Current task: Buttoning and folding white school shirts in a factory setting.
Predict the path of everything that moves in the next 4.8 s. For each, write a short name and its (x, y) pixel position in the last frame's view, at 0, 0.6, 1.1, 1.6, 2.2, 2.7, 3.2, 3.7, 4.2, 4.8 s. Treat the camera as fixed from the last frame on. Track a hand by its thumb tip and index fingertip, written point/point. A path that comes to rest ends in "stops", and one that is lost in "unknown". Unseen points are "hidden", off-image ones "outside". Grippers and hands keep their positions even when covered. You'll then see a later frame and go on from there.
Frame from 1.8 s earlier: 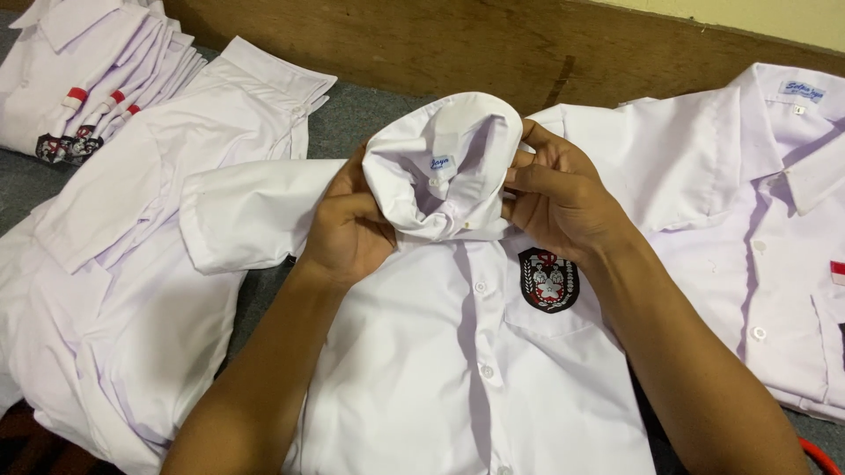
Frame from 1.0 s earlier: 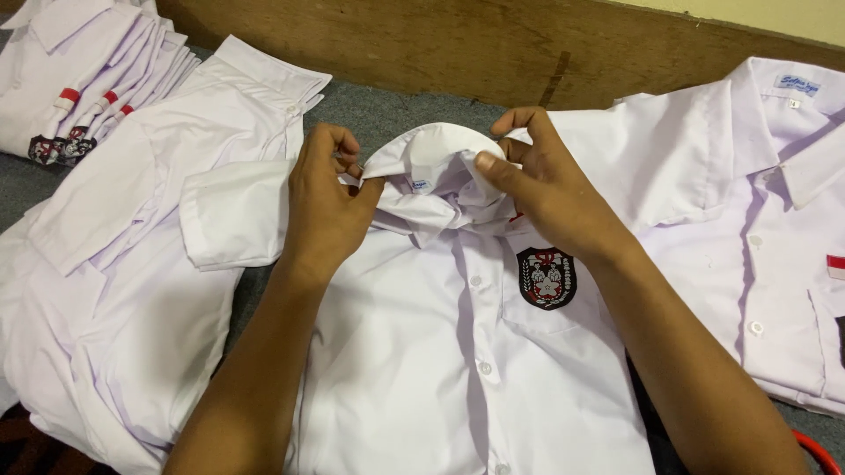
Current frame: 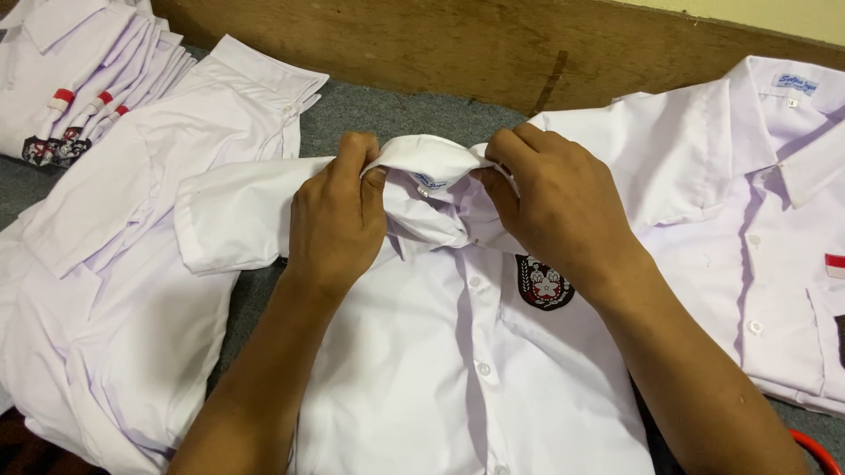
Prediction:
left hand: (371, 176)/(370, 165) (380, 191)/(403, 183) (386, 192)/(410, 182) (399, 190)/(414, 179) (408, 176)/(405, 171) (370, 169)/(370, 134) (382, 192)/(357, 130) (398, 184)/(432, 174) (399, 206)/(427, 203) (427, 215)/(421, 196)
right hand: (485, 170)/(498, 165) (507, 189)/(506, 174) (520, 183)/(493, 156) (473, 168)/(481, 170) (513, 171)/(501, 148) (499, 172)/(500, 138) (491, 162)/(504, 106) (510, 150)/(522, 96) (498, 207)/(454, 190) (493, 217)/(489, 201)

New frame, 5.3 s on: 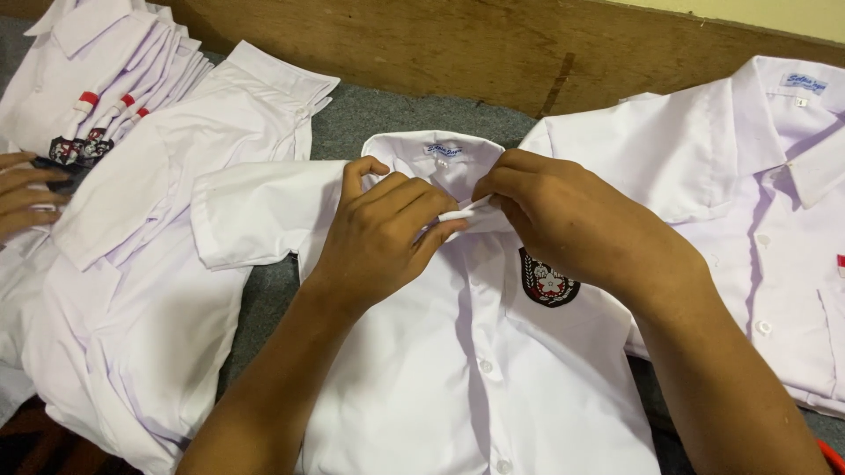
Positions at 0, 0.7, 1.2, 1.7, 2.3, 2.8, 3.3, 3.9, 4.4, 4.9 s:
left hand: (464, 213)/(444, 216) (465, 222)/(460, 220) (436, 218)/(438, 213) (448, 224)/(436, 226) (436, 210)/(415, 211) (439, 220)/(421, 225) (445, 229)/(431, 230) (429, 214)/(433, 203) (399, 204)/(421, 211) (432, 213)/(434, 211)
right hand: (500, 199)/(474, 195) (484, 221)/(472, 218) (513, 197)/(497, 191) (469, 237)/(459, 224) (492, 229)/(480, 217) (473, 232)/(488, 246) (450, 233)/(470, 249) (472, 204)/(469, 176) (471, 192)/(471, 191) (459, 199)/(469, 200)

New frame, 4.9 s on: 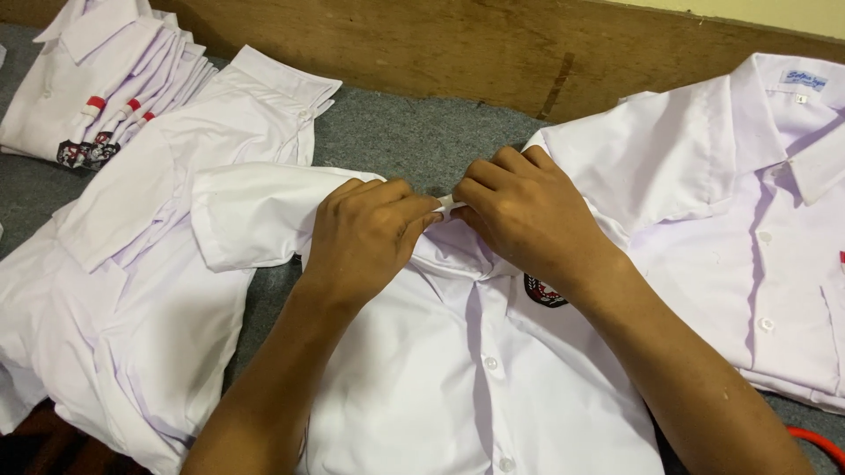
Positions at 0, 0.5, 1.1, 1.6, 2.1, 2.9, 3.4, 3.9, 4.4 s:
left hand: (433, 212)/(435, 211) (436, 223)/(437, 201) (419, 209)/(421, 203) (399, 208)/(403, 194) (416, 196)/(412, 192) (435, 210)/(427, 188) (430, 211)/(432, 218) (414, 215)/(426, 198) (399, 213)/(419, 203)
right hand: (460, 198)/(469, 199) (465, 201)/(474, 203) (468, 194)/(477, 192) (478, 187)/(484, 186) (487, 190)/(489, 172) (464, 200)/(463, 186) (460, 206)/(463, 204) (468, 191)/(483, 201) (479, 189)/(474, 186)

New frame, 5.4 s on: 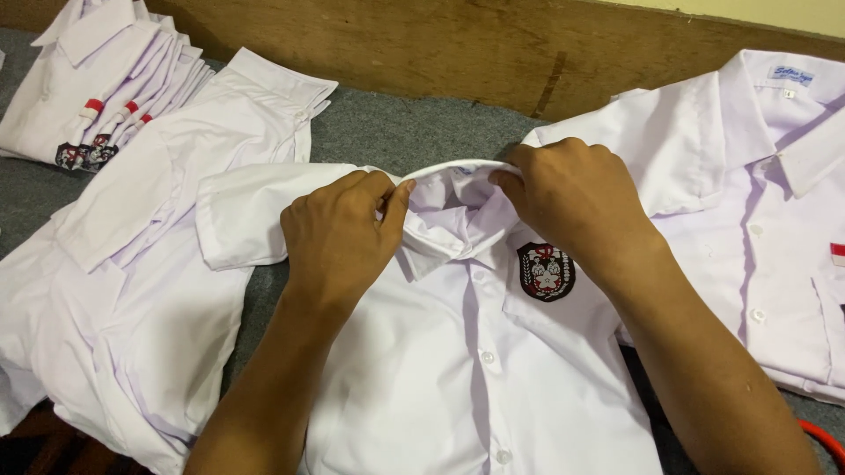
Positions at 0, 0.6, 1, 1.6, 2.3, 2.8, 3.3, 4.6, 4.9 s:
left hand: (404, 185)/(390, 202) (407, 199)/(376, 248) (402, 191)/(383, 228) (414, 209)/(393, 244) (410, 221)/(438, 201) (422, 223)/(433, 220) (437, 230)/(428, 233) (403, 184)/(402, 177) (393, 176)/(395, 171)
right hand: (507, 180)/(517, 169) (511, 170)/(499, 142) (503, 193)/(499, 144) (478, 166)/(474, 150) (459, 225)/(494, 227) (467, 238)/(476, 236) (473, 232)/(470, 235) (496, 185)/(500, 158) (498, 194)/(509, 182)

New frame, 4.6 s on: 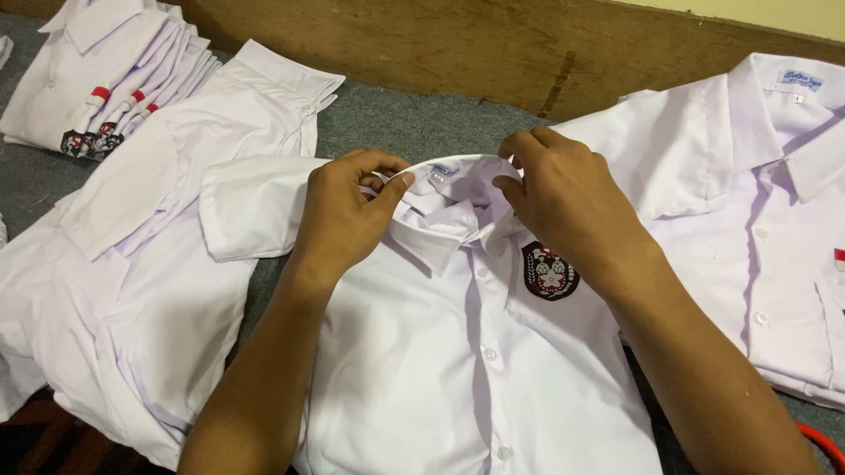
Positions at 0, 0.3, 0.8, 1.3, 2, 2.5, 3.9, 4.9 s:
white short-sleeved school shirt with crest: (470, 315) (471, 316) (471, 317) (472, 317) (471, 318) (471, 318) (469, 324) (459, 300)
left hand: (409, 179)/(409, 171) (400, 170)/(402, 165) (426, 201)/(434, 152) (426, 190)/(436, 192) (421, 187)/(419, 183) (404, 180)/(408, 174) (322, 138)/(338, 156) (103, 266)/(63, 264)
right hand: (502, 182)/(507, 155) (504, 191)/(515, 179) (498, 194)/(501, 204) (512, 221)/(515, 218) (504, 213)/(512, 207) (505, 231)/(509, 233) (583, 150)/(588, 116) outside

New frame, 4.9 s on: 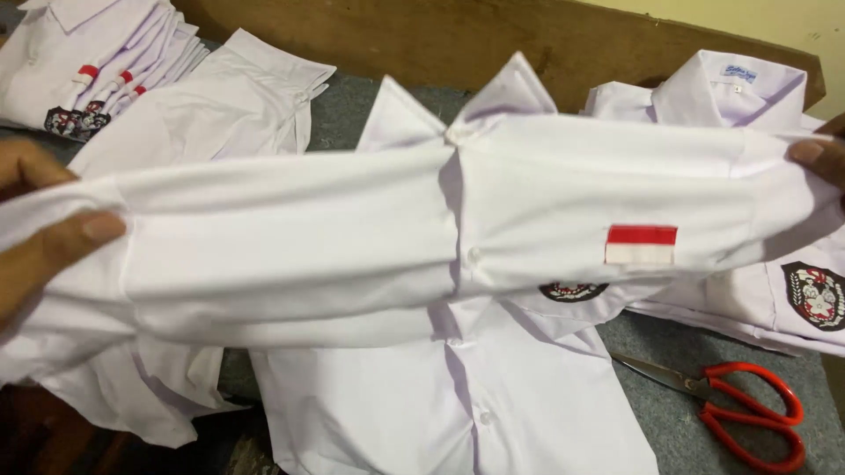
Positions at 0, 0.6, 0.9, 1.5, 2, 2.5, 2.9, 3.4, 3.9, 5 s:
white short-sleeved school shirt with crest: (449, 270) (444, 285) (445, 290) (441, 297) (440, 296) (445, 289) (439, 300) (442, 294) (445, 294) (424, 285)
left hand: (117, 218)/(74, 216) outside/(478, 446) (468, 448)/(462, 474) (426, 309)/(425, 278) (463, 123)/(457, 116) (445, 76)/(435, 98) (462, 87)/(433, 95) (438, 87)/(431, 114) (442, 79)/(437, 103) (185, 153)/(170, 159)
right hand: (789, 146)/(811, 136) (583, 238)/(588, 200) (571, 354)/(602, 299) (579, 372)/(596, 326) (600, 355)/(607, 327) (586, 369)/(610, 381) (637, 346)/(662, 322) (676, 180)/(690, 217) (686, 173)/(685, 197) (371, 118)/(397, 123)

